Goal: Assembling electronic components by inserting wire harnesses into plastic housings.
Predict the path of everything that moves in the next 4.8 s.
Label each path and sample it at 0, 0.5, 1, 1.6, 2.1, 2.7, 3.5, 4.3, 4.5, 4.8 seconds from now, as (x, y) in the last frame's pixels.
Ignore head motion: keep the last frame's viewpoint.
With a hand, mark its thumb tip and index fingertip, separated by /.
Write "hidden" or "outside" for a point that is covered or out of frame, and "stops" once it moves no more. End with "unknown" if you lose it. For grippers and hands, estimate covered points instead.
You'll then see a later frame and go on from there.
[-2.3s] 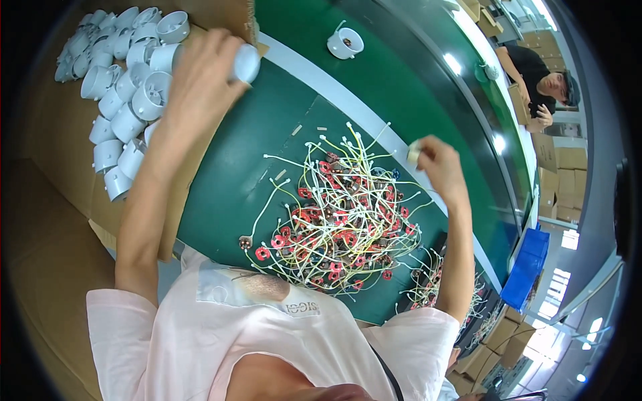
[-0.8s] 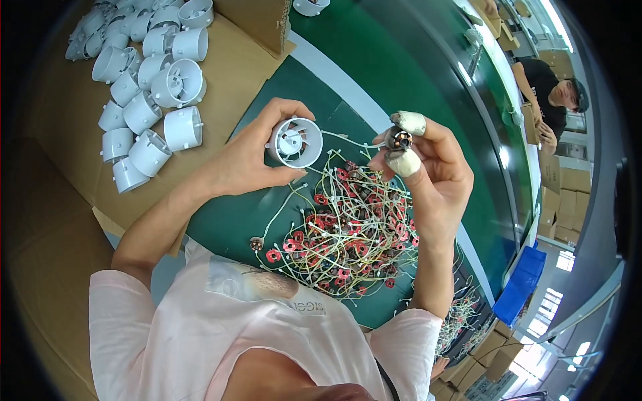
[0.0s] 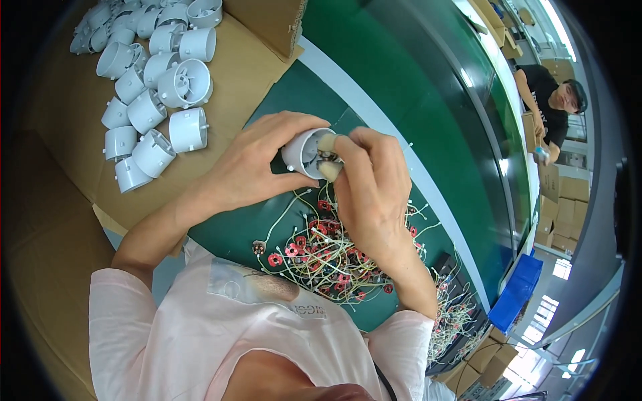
white plastic housing: (306, 153) (307, 155) (312, 144) (374, 66) (374, 66) (374, 66) hidden hidden hidden hidden
white plastic housing: (188, 82) (188, 82) (188, 82) (279, 89) (311, 154) (312, 159) (304, 146) (306, 160) (307, 161) (315, 163)
white plastic housing: hidden hidden hidden (232, 84) (274, 98) stops
wire harness with round coil: (327, 156) (314, 157) (317, 145) (378, 65) (378, 65) (378, 65) hidden hidden hidden hidden
wire harness with round coil: hidden hidden hidden hidden (343, 189) (423, 210) (415, 168) (345, 160) (339, 165) (319, 170)
left hand: (311, 183)/(322, 125) (301, 177)/(322, 125) (303, 168)/(320, 110) (267, 131)/(299, 107) (293, 168)/(322, 135) (305, 188)/(320, 128) (303, 181)/(316, 118) (304, 181)/(316, 126) (309, 189)/(317, 128) (304, 183)/(324, 128)
right hand: (338, 163)/(333, 140) (327, 167)/(325, 145) (324, 149)/(325, 129) (352, 193)/(348, 183) (358, 193)/(345, 180) (408, 215)/(412, 179) (411, 187)/(426, 155) (346, 169)/(341, 147) (341, 174)/(340, 150) (327, 179)/(329, 154)

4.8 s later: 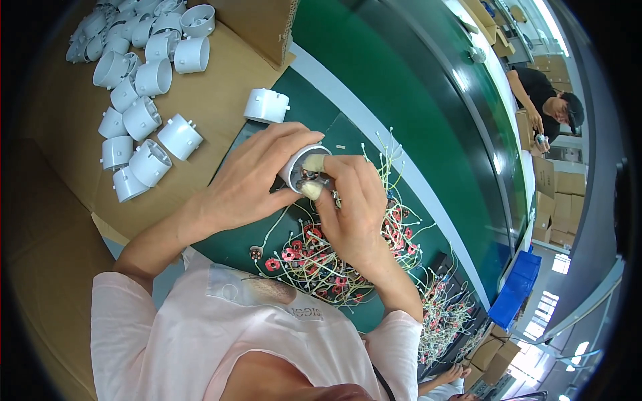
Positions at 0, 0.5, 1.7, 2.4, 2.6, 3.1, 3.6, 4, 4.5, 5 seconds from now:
white plastic housing: (306, 168) (301, 166) (372, 80) (349, 48) (349, 48) (349, 48) (349, 48) hidden hidden hidden
white plastic housing: (266, 105) (266, 105) (266, 105) (289, 154) (297, 157) (288, 154) (291, 145) (294, 147) (297, 159) (295, 160)
wire harness with round coil: (310, 175) (304, 168) (379, 81) (350, 46) (350, 46) (350, 46) hidden hidden hidden hidden
wire harness with round coil: hidden hidden hidden (368, 185) (428, 198) (420, 184) (386, 151) (385, 142) (301, 166) (296, 160)
left hand: (298, 188)/(316, 134) (298, 182)/(313, 134) (273, 133)/(291, 92) (280, 176)/(297, 133) (295, 185)/(313, 131) (299, 181)/(303, 123) (291, 177)/(304, 114) (300, 179)/(308, 118) (294, 174)/(310, 127) (297, 175)/(310, 127)
right hand: (320, 183)/(321, 159) (322, 174)/(318, 153) (386, 86)/(385, 72) (380, 195)/(374, 180) (423, 208)/(429, 183) (428, 192)/(407, 159) (407, 161)/(381, 141) (394, 151)/(380, 133) (317, 175)/(314, 152) (315, 165)/(313, 144)

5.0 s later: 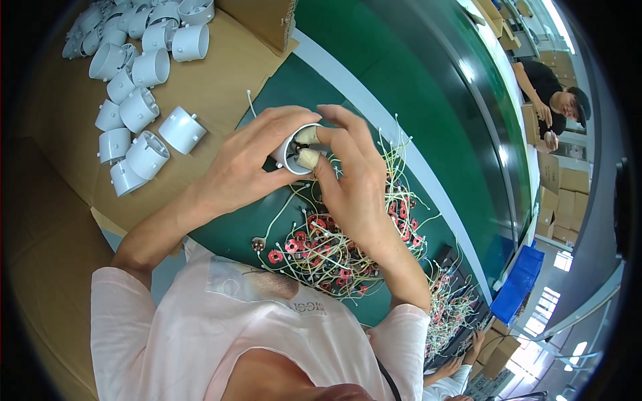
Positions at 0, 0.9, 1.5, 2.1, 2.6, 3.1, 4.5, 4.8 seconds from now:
white plastic housing: (299, 148) (384, 63) (384, 63) (384, 63) (384, 63) hidden hidden hidden
white plastic housing: (182, 130) (278, 143) (281, 140) (287, 135) (288, 137) (287, 137) (296, 138) (296, 142)
wire harness with round coil: (300, 148) (386, 63) (386, 63) (386, 63) hidden hidden hidden hidden
wire harness with round coil: hidden (363, 162) (378, 161) (420, 147) (391, 130) (384, 129) (309, 142) (305, 143)
left hand: (301, 165)/(314, 114) (286, 154)/(306, 113) (281, 171)/(292, 114) (283, 154)/(309, 115) (291, 163)/(295, 114) (291, 170)/(293, 114) (291, 160)/(308, 106) (292, 159)/(311, 107)
right hand: (320, 154)/(317, 132) (369, 167)/(365, 156) (383, 171)/(385, 151) (423, 158)/(421, 118) (378, 140)/(395, 112) (374, 139)/(389, 111) (321, 151)/(321, 126) (316, 152)/(315, 127)

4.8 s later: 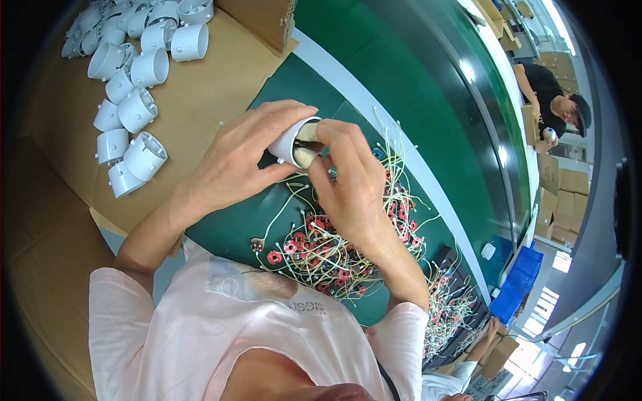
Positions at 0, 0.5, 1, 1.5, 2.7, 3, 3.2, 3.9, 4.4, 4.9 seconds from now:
white plastic housing: (295, 143) (294, 140) (389, 79) (363, 51) (363, 51) (363, 51) hidden hidden hidden hidden
white plastic housing: (190, 41) (190, 41) (195, 43) (296, 133) (300, 154) (300, 152) (299, 150) (308, 154) stops
wire harness with round coil: (304, 144) (296, 141) (398, 81) (365, 50) (365, 50) hidden hidden hidden hidden hidden
wire harness with round coil: hidden hidden hidden (380, 161) (381, 126) (370, 134) (371, 139) (343, 170) (317, 163) (314, 156)
left hand: (291, 160)/(310, 108) (296, 163)/(306, 110) (192, 53)/(186, 12) (280, 144)/(304, 109) (291, 185)/(319, 133) (291, 186)/(319, 131) (292, 185)/(315, 124) (300, 178)/(329, 132) (300, 182)/(327, 133) (302, 177)/(320, 127)
right hand: (315, 153)/(314, 128) (314, 146)/(313, 124) (409, 87)/(410, 75) (383, 162)/(382, 153) (390, 142)/(386, 117) (376, 148)/(375, 127) (373, 151)/(377, 131) (336, 181)/(337, 153) (326, 169)/(326, 147) (327, 162)/(326, 141)

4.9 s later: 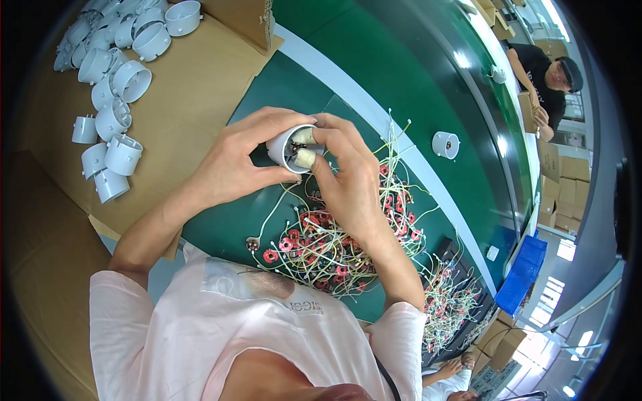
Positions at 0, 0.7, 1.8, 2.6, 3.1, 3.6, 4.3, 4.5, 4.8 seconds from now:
white plastic housing: (293, 148) (381, 83) (367, 43) (367, 43) (367, 43) hidden hidden hidden hidden
white plastic housing: (151, 40) hidden (294, 127) (269, 139) (271, 141) (271, 131) (283, 136) stops
white plastic housing: (184, 18) (191, 13) (208, 42) stops
wire harness with round coil: (296, 148) (388, 83) (368, 42) (368, 42) hidden hidden hidden hidden hidden
wire harness with round coil: hidden hidden (464, 212) (352, 130) (324, 122) (290, 141) (299, 142) (288, 142) (285, 141)
left hand: (293, 172)/(307, 119) (220, 29)/outside (297, 161)/(315, 104) (268, 169)/(294, 115) (269, 173)/(298, 124) (272, 164)/(293, 107) (283, 167)/(301, 107) stops
right hand: (318, 155)/(314, 133) (394, 90)/(393, 83) (439, 198)/(449, 160) (404, 155)/(393, 102) (357, 139)/(344, 95) (325, 152)/(301, 114) (320, 147)/(315, 123) (314, 152)/(303, 127) (309, 149)/(300, 125)

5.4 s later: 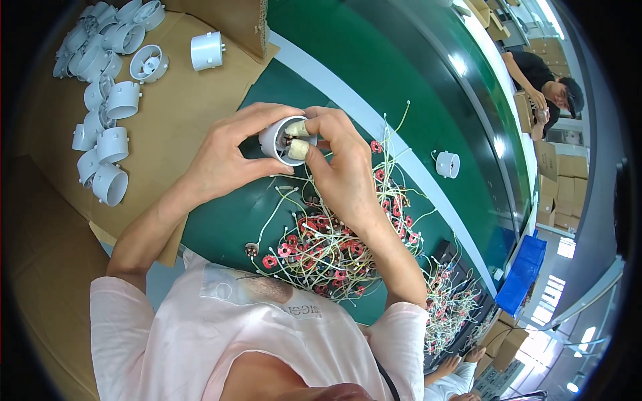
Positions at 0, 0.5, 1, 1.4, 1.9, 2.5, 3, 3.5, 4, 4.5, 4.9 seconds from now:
white plastic housing: (287, 140) (362, 71) (353, 58) (353, 58) (353, 58) (353, 58) hidden hidden hidden hidden hidden
white plastic housing: (148, 63) (148, 63) (271, 117) (271, 131) (275, 134) (269, 121) (273, 118) (273, 124) (283, 145) (286, 140) (289, 139)
white plastic housing: (207, 51) (209, 48) (171, 50) stops
wire harness with round coil: (288, 140) (372, 73) (353, 62) (353, 62) (353, 62) (353, 62) hidden hidden hidden hidden hidden
wire harness with round coil: (376, 146) (376, 146) (375, 147) (399, 171) (391, 141) (362, 138) (350, 140) (358, 135) (302, 145) (289, 142) (290, 137)
left hand: (285, 166)/(296, 114) (215, 58)/(208, 18) (269, 142)/(281, 85) (272, 159)/(287, 102) (265, 161)/(297, 121) (283, 148)/(280, 94) (279, 144)/(281, 93) (286, 150)/(280, 94) (287, 161)/(300, 113) (287, 160)/(298, 108) (290, 156)/(296, 109)
right hand: (309, 147)/(304, 130) (381, 78)/(378, 68) (385, 155)/(379, 138) (422, 190)/(408, 146) (417, 156)/(393, 126) (380, 152)/(362, 127) (369, 152)/(356, 130) (370, 149)/(364, 127) (315, 153)/(313, 129) (313, 145)/(305, 126) (302, 143)/(299, 124)

